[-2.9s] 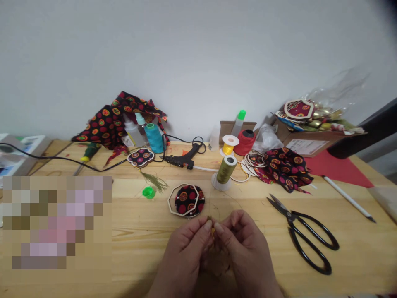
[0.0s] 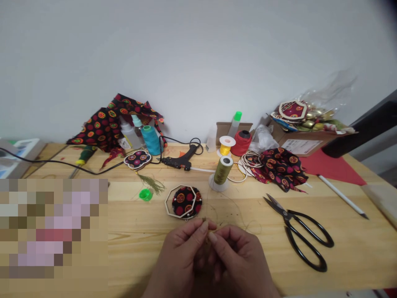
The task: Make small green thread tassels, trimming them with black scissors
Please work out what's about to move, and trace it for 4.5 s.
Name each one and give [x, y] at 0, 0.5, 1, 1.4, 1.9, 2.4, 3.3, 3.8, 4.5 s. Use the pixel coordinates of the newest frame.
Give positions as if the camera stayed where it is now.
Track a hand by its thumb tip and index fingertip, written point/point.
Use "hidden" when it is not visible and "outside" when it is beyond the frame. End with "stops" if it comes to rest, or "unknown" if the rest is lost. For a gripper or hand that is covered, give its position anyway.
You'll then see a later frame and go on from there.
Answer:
green thread tassel bundle: [207, 231] [208, 232] [208, 233] [217, 232] [217, 238] [215, 232] [216, 233] [215, 231] [205, 221]
left hand: [210, 220]/[217, 229] [211, 222]/[217, 227] [212, 224]/[216, 227] [221, 230]/[220, 261] [224, 237]/[219, 267] [219, 228]/[221, 248] [219, 230]/[218, 252] [219, 232]/[218, 254] [207, 221]/[210, 210]
right hand: [208, 230]/[211, 250] [206, 233]/[209, 252] [213, 234]/[211, 237] [217, 234]/[211, 224] [216, 240]/[219, 240] [213, 222]/[221, 233] [216, 226]/[221, 238] [215, 220]/[220, 236] [208, 226]/[200, 208]

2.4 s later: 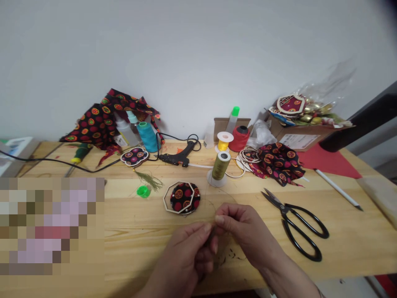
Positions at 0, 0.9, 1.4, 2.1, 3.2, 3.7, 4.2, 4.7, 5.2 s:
green thread tassel bundle: [213, 227] [213, 227] [213, 226] [202, 216] [206, 221] [213, 233] [219, 234] [217, 240] [222, 232]
left hand: [216, 222]/[218, 242] [216, 224]/[215, 246] [216, 227]/[215, 247] [204, 216]/[208, 205] [178, 201]/[176, 209] [150, 231]/[179, 248] [232, 256]/[239, 220] [226, 246]/[239, 239] [219, 239]/[230, 246]
right hand: [211, 217]/[218, 227] [213, 221]/[218, 232] [213, 215]/[217, 230] [205, 221]/[197, 203] [230, 218]/[231, 232] [233, 222]/[237, 240] [225, 249]/[215, 261] [222, 242]/[219, 258] [231, 226]/[230, 240]

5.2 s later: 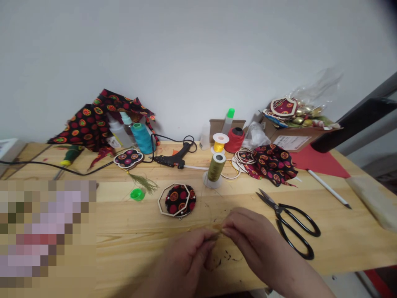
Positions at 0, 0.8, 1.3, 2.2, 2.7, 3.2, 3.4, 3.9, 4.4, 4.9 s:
black scissors: [288, 220] [283, 216] [261, 251] [228, 250] [230, 250] [276, 217] [274, 215] [286, 214] stops
green thread tassel bundle: [217, 234] [205, 226] [202, 222] [202, 231] [202, 230] [192, 253] [192, 255] [196, 254] [196, 255] [192, 259]
left hand: [214, 241]/[225, 248] [207, 225]/[213, 236] [204, 220]/[208, 231] [207, 228]/[210, 248] [207, 228]/[209, 245] [195, 217]/[198, 225] [195, 217]/[198, 227] [198, 219]/[199, 228] [198, 220]/[201, 229] [199, 217]/[203, 227]
right hand: [225, 227]/[225, 242] [296, 225]/[287, 211] [264, 272]/[264, 269] [241, 275]/[238, 274] [244, 269]/[239, 279] [279, 222]/[279, 226] [279, 220]/[276, 219] [256, 217]/[249, 217] [245, 217]/[244, 226] [244, 221]/[244, 235]

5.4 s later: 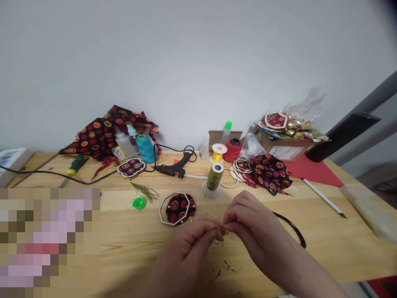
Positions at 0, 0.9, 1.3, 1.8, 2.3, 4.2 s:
green thread tassel bundle: [221, 229] [199, 237] [201, 237] [214, 222] [216, 230] [201, 247]
left hand: [217, 227]/[225, 244] [209, 210]/[211, 223] [210, 211]/[216, 228] [215, 218]/[224, 243] [220, 224]/[226, 241] [195, 210]/[217, 209]
right hand: [231, 216]/[231, 233] [211, 220]/[209, 225] [212, 214]/[209, 215] [215, 219]/[203, 213] [217, 227]/[211, 231] [208, 224]/[205, 234]

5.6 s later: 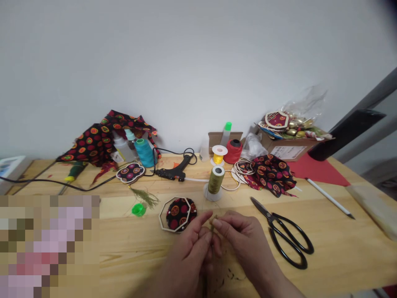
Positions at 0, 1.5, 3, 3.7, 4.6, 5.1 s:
green thread tassel bundle: [210, 233] [217, 237] [228, 209] [208, 239] [155, 236] [158, 227]
left hand: [215, 227]/[213, 213] [217, 235]/[212, 210] [187, 212]/[195, 195] [217, 222]/[223, 216] [183, 221]/[181, 230] unknown
right hand: [213, 221]/[218, 249] [219, 242]/[209, 238] [225, 195]/[229, 205] [206, 219]/[206, 224] [191, 202]/[182, 213] [231, 137]/[225, 136]

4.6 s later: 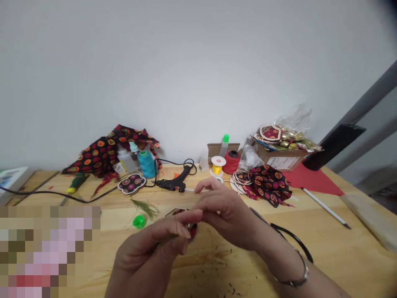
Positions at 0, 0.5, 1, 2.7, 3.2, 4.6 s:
green thread tassel bundle: [163, 244] [164, 236] [165, 230] [189, 234] [210, 251] [214, 250]
right hand: [193, 212]/[185, 223] [229, 151]/[224, 150] unknown

